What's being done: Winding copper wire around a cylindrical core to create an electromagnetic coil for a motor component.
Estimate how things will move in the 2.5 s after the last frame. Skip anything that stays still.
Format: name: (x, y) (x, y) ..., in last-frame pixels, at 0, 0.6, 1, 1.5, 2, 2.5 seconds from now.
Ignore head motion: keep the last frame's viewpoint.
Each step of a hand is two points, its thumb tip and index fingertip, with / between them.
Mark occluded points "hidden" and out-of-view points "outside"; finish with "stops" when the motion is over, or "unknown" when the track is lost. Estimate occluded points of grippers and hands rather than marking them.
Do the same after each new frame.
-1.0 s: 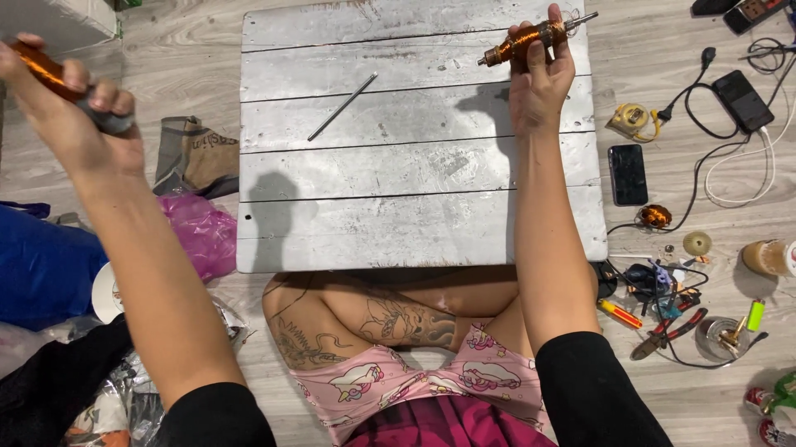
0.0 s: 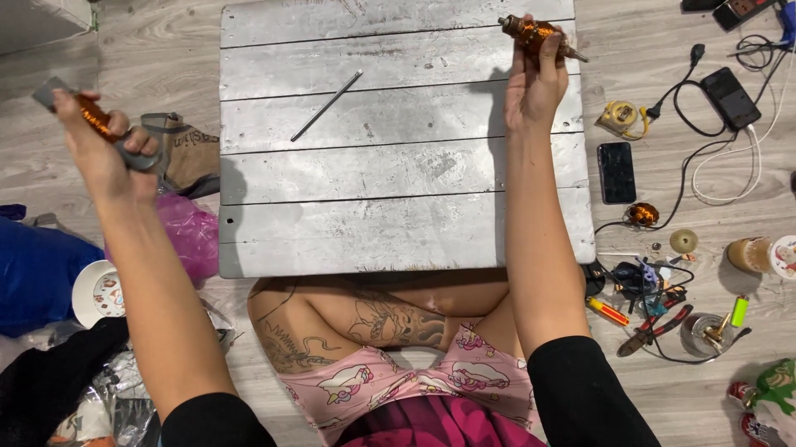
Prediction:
gray tube wound with copper wire: (97, 120) (23, 120) (15, 137) (39, 161) (9, 200) outside
motor armature with copper windings: (540, 37) (556, 40) (552, 38) (548, 43) (558, 50) (543, 64)
left hand: (50, 104)/(88, 98) outside/(2, 96) outside/(5, 127) outside/(23, 140) outside/(2, 185) outside/(24, 147)
right hand: (559, 43)/(546, 29) (578, 44)/(557, 18) (538, 37)/(553, 21) (575, 42)/(549, 41) (555, 37)/(568, 38) (544, 44)/(597, 38)

